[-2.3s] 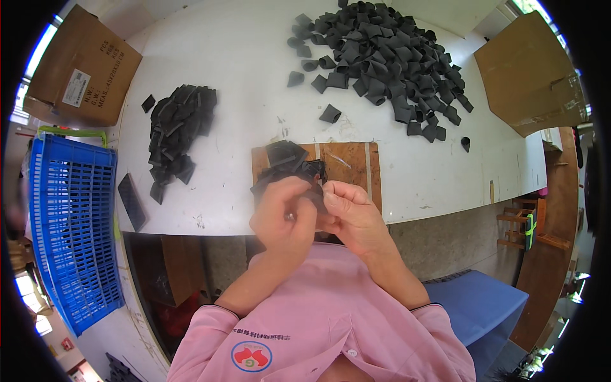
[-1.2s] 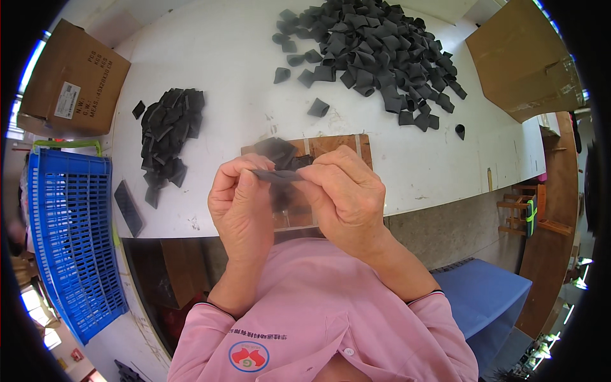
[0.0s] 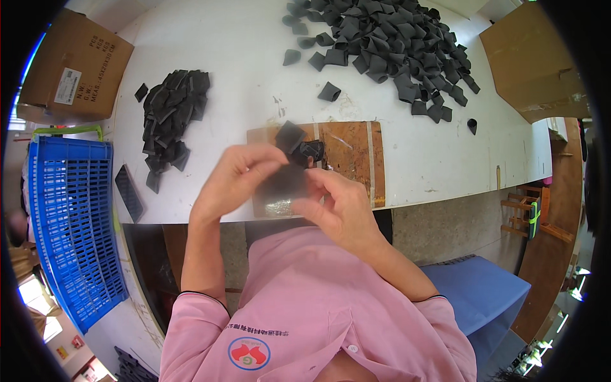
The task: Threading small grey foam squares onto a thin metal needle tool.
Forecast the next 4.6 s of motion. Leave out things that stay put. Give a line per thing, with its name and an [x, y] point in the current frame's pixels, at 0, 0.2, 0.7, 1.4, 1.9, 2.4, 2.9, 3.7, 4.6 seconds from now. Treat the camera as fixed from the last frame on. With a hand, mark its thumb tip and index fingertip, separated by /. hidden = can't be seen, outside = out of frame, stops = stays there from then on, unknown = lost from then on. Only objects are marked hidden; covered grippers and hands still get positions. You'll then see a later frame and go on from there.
grey foam square: [289, 180] [316, 179] [320, 171] [310, 181] [310, 187] [297, 164] [313, 162] [290, 163] [342, 77]
grey foam square: [290, 137] [290, 137] [290, 137] [290, 137] [290, 137] [290, 137] [290, 137] [290, 137] [279, 123]
left hand: [276, 162]/[281, 162] [279, 175]/[281, 163] [305, 192]/[302, 186] [298, 183]/[297, 172] [303, 193]/[301, 176] [265, 167]/[276, 145] [294, 167]/[298, 157] [270, 149]/[271, 143] [260, 119]/[260, 121]
right hand: [301, 198]/[309, 185] [322, 177]/[312, 179] [326, 182]/[327, 179] [322, 191]/[321, 175] [324, 183]/[319, 180] [308, 144]/[311, 164] [303, 190]/[322, 154] [325, 154]/[328, 145] [317, 203]/[318, 199]

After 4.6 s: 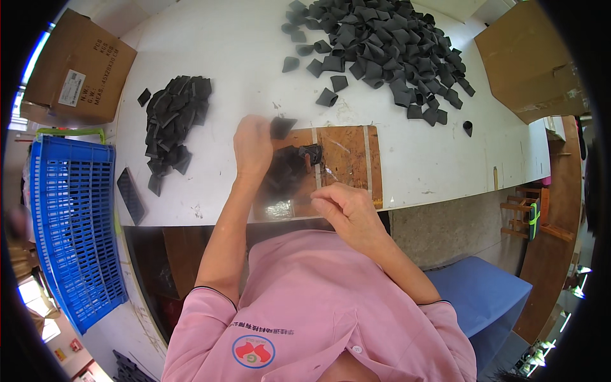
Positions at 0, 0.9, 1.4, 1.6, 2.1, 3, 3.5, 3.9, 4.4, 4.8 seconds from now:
grey foam square: [281, 127] [289, 112] [280, 108] [264, 140] [307, 181] [314, 189] [294, 163] [297, 162] [280, 160] [293, 161]
left hand: [262, 123]/[262, 125] [252, 119]/[250, 119] [276, 111]/[269, 109] [256, 138]/[259, 138] [295, 184]/[296, 177] [305, 189]/[304, 180] [268, 161]/[280, 143] [296, 160]/[287, 127] [251, 161]/[260, 158] [293, 165]/[292, 152]
right hand: [317, 203]/[317, 200] [316, 208]/[317, 205] [317, 212]/[319, 209] [306, 204]/[312, 194] [321, 195]/[329, 200] [324, 182]/[323, 179] [307, 137]/[311, 166] [315, 175]/[332, 143] [311, 168]/[317, 162] [310, 167]/[320, 161]

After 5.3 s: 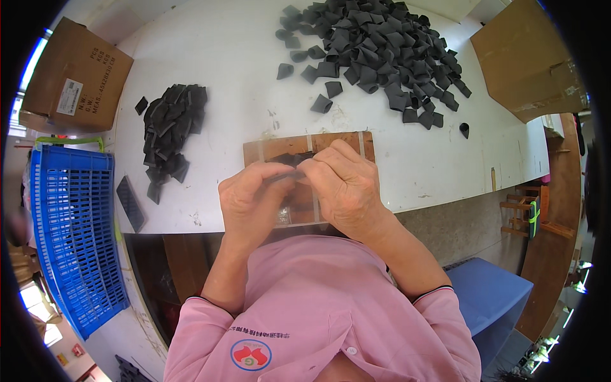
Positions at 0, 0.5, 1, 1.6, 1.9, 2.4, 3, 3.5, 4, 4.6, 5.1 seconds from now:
grey foam square: [287, 176] [327, 133] [362, 98] stops
grey foam square: hidden hidden [267, 186] [301, 205] [304, 196] [308, 204] [309, 204] [305, 193] [299, 203] [295, 184] [304, 174]
left hand: [292, 179]/[286, 175] [262, 196]/[264, 176] [257, 194]/[266, 184] [284, 205]/[288, 202] [296, 207]/[292, 207] [299, 209]/[296, 208] [297, 205]/[296, 205] [293, 195]/[288, 190] [282, 200]/[281, 192] [275, 179]/[280, 162] [295, 176]/[297, 165]
right hand: [310, 179]/[314, 176] [321, 178]/[319, 179] [296, 200]/[302, 202] [309, 201]/[299, 203] [305, 207]/[315, 193] [315, 207]/[319, 203] [322, 207]/[323, 198] [316, 193]/[316, 190] [310, 196]/[310, 210] [324, 172]/[326, 181] [300, 187]/[311, 172]

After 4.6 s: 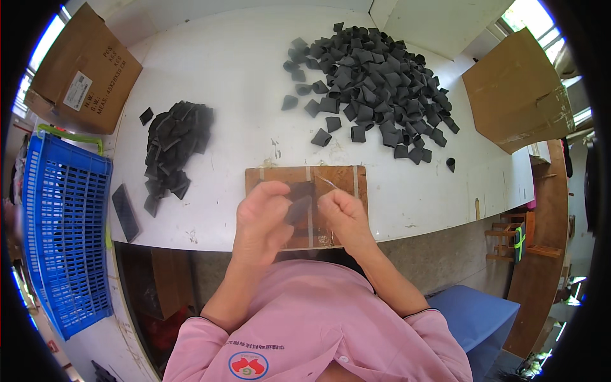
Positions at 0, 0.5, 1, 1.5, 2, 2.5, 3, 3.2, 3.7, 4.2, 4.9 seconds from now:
grey foam square: [297, 210] [307, 201] [277, 194] [292, 202] hidden hidden hidden hidden hidden hidden hidden
grey foam square: hidden hidden hidden hidden [256, 191] [286, 216] [300, 220] [307, 221] [306, 221] [295, 208] [305, 202]
left hand: [280, 204]/[285, 189] [300, 202]/[301, 193] [263, 196]/[268, 190] [273, 201]/[275, 195] [252, 194]/[250, 181] [274, 213]/[269, 205] [290, 220]/[286, 222] [301, 231]/[296, 231] [296, 229]/[294, 216] [272, 204]/[281, 185] [292, 200]/[291, 195]
right hand: [321, 201]/[322, 209] [302, 213]/[313, 199] [303, 209]/[310, 199] [314, 208]/[318, 206] [319, 215]/[314, 218] [295, 235]/[301, 223] [308, 234]/[320, 219] [305, 237]/[317, 219] [313, 218]/[312, 216] [310, 181]/[310, 206] [295, 216]/[315, 188]

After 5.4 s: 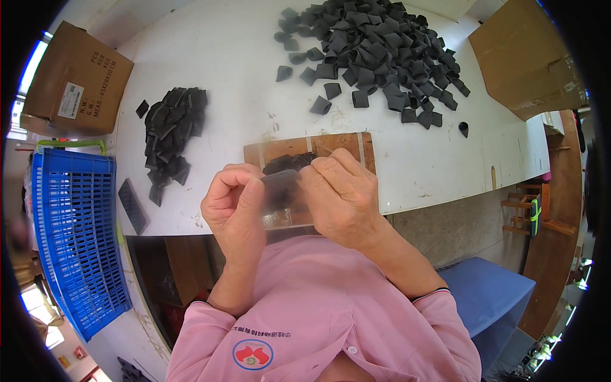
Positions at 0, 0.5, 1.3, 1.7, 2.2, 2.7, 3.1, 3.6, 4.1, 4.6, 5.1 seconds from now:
grey foam square: hidden [268, 184] [283, 193] [290, 202] [300, 196] [301, 198] [298, 201] [297, 176] [271, 170] [284, 175] hidden
left hand: [253, 180]/[254, 181] [262, 176]/[255, 162] [269, 189]/[277, 188] [283, 196]/[282, 192] [291, 199]/[291, 199] [288, 198]/[284, 186] [279, 194]/[277, 184] [279, 170]/[276, 150] [248, 169]/[253, 166] [262, 176]/[259, 151] [250, 157]/[245, 154]
right hand: [310, 190]/[310, 175] [339, 151]/[333, 157] [281, 203]/[292, 201] [303, 209]/[311, 215] [298, 209]/[310, 201] [314, 192]/[316, 189] [307, 191]/[313, 209] [305, 159]/[308, 171] [293, 186]/[302, 169] [305, 181]/[312, 175] [310, 198]/[307, 196]

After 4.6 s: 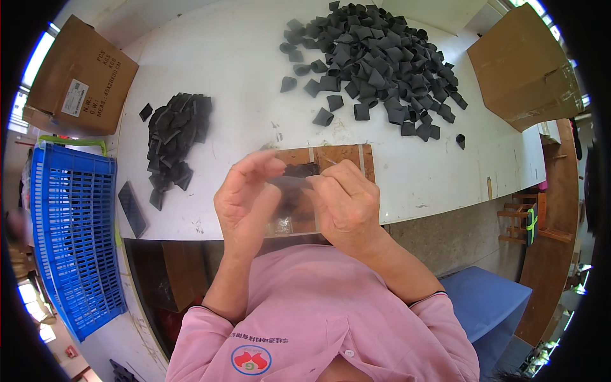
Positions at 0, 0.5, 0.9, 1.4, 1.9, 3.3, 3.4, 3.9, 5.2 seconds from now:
grey foam square: [258, 156] [255, 154] [296, 204] [305, 197] [304, 214] [303, 209] [303, 208] [302, 182] hidden
left hand: [269, 184]/[266, 160] [252, 165]/[248, 162] [289, 213]/[289, 209] [300, 215]/[298, 209] [294, 214]/[292, 213] [287, 205]/[287, 195] [284, 204]/[286, 192] [286, 178]/[279, 155] [270, 191]/[264, 177]
right hand: [310, 190]/[318, 185] [313, 208]/[310, 205] [305, 204]/[293, 218] [313, 198]/[306, 210] [302, 224]/[315, 209] [313, 201]/[313, 217] [313, 199]/[313, 216] [309, 173]/[315, 183] [326, 192]/[322, 199]

